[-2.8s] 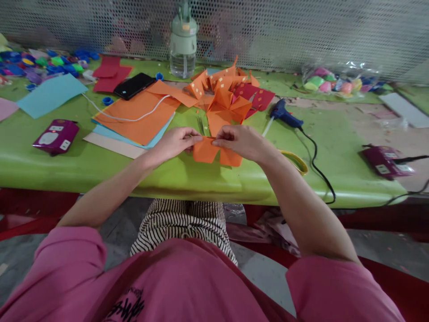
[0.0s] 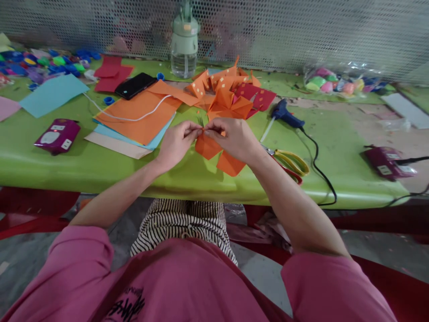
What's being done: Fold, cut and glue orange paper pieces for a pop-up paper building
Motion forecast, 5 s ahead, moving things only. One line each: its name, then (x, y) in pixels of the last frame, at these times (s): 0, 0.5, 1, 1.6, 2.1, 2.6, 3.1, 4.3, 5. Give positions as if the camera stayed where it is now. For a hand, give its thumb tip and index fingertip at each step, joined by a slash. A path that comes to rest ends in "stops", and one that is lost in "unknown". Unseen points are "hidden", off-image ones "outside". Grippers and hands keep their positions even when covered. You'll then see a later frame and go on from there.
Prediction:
left hand: (198, 131)/(201, 131) (206, 138)/(203, 132) (205, 140)/(202, 130) (207, 148)/(206, 142) (208, 146)/(205, 141) (207, 146)/(205, 144) (202, 132)/(199, 135) (204, 141)/(202, 144) (210, 142)/(203, 142)
right hand: (207, 132)/(203, 134) (205, 131)/(204, 133) (206, 132)/(204, 133) (208, 133)/(206, 137) (208, 133)/(210, 138) (207, 132)/(213, 140) unknown

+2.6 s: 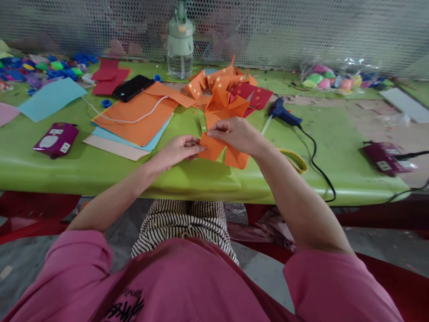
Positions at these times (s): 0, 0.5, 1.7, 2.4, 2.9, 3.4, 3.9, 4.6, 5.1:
notched folded orange paper: (225, 147) (219, 145) (222, 144) (219, 148) (215, 152) (205, 139) (206, 131) (203, 113) (202, 112)
left hand: (205, 146)/(202, 144) (199, 132)/(196, 135) (201, 141)/(199, 143) (207, 142)/(201, 142) (198, 146)/(201, 146) (189, 133)/(195, 132) (185, 129)/(184, 128) (184, 100)/(183, 105) (84, 94)/(89, 98)

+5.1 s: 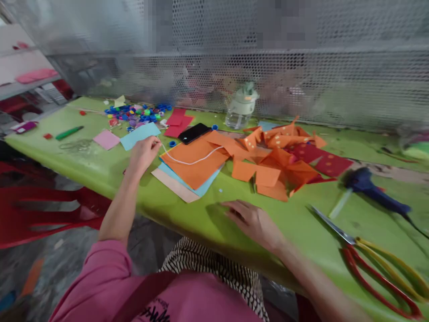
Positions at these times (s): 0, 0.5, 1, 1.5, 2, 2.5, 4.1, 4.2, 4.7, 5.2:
light blue paper strip: (139, 135) (139, 135) (139, 135) (139, 135) (139, 135) (139, 135) (141, 135) (142, 135) (147, 140) (148, 140)
left hand: (162, 144)/(163, 145) (177, 176)/(181, 168) (177, 180)/(180, 171) (181, 179)/(182, 170) (187, 182)/(188, 175) (185, 174)/(187, 173) (154, 147)/(151, 142) (151, 146)/(147, 141) (156, 148)/(152, 143) (154, 140)/(151, 137)
right hand: (228, 211)/(218, 207) (223, 206)/(217, 206) (221, 208)/(217, 208) (222, 207)/(217, 207) (221, 207)/(216, 206) (218, 205)/(214, 202) (195, 197)/(196, 191) (195, 198)/(196, 191) (196, 198)/(196, 192) (211, 210)/(205, 204)

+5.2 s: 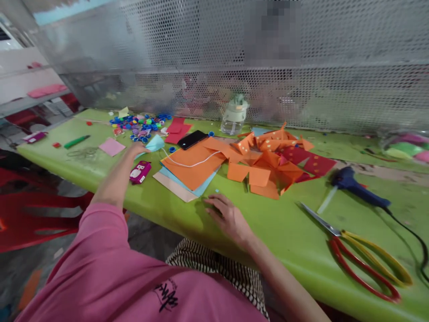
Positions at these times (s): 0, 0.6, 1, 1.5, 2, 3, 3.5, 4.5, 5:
light blue paper strip: (150, 147) (229, 205) (237, 203) (229, 208) (227, 204) (233, 193) (233, 195) stops
left hand: (155, 147)/(152, 144) (226, 205)/(227, 192) (213, 189)/(207, 190) (211, 224)/(202, 235) (214, 235)/(213, 223) (223, 216)/(221, 217) (222, 215)/(218, 217) (226, 225)/(232, 224) (218, 234)/(231, 225)
right hand: (208, 208)/(202, 203) (243, 200)/(247, 206) (258, 198)/(261, 206) (250, 190)/(251, 185) (230, 241)/(227, 230) (243, 220)/(245, 223) (242, 222)/(246, 226) (245, 228)/(243, 223) (248, 242)/(235, 226)

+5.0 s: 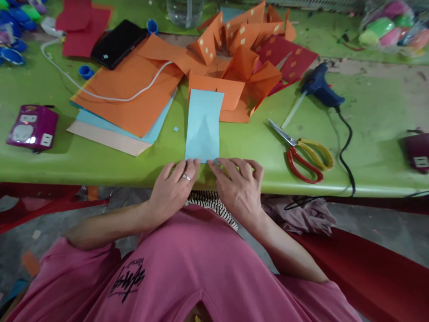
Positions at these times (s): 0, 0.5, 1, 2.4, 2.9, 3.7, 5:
light blue paper strip: (203, 125) (203, 127) (204, 127) (208, 137) (209, 136) (210, 136) (213, 135)
left hand: (188, 176)/(202, 162) (195, 182)/(204, 163) (203, 192)/(200, 161) (199, 174)/(197, 173) (198, 169)/(195, 170) (191, 165)/(188, 167) (211, 195)/(215, 171)
right hand: (220, 174)/(205, 163) (225, 173)/(217, 163) (227, 175)/(216, 162) (214, 174)/(216, 173) (214, 173)/(215, 173) (213, 170)/(217, 173) (220, 162)/(206, 153)

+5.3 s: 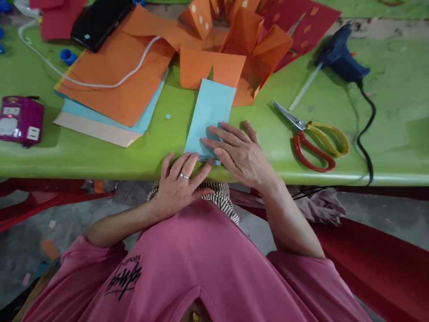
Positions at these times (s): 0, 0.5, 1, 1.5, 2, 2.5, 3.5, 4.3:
light blue paper strip: (208, 119) (210, 119) (210, 119) (207, 112) (208, 114) (193, 115) (197, 117) (199, 116)
left hand: (213, 190)/(212, 163) (214, 192)/(208, 158) (215, 193)/(204, 159) (214, 185)/(203, 151) (199, 179)/(199, 154) (202, 179)/(204, 155) (198, 178)/(207, 157) (199, 178)/(207, 158)
right hand: (215, 150)/(201, 141) (215, 151)/(202, 141) (211, 166)/(202, 149) (211, 163)/(205, 153) (208, 162)/(206, 152) (211, 162)/(205, 150) (213, 163)/(214, 151) (210, 168)/(214, 150)

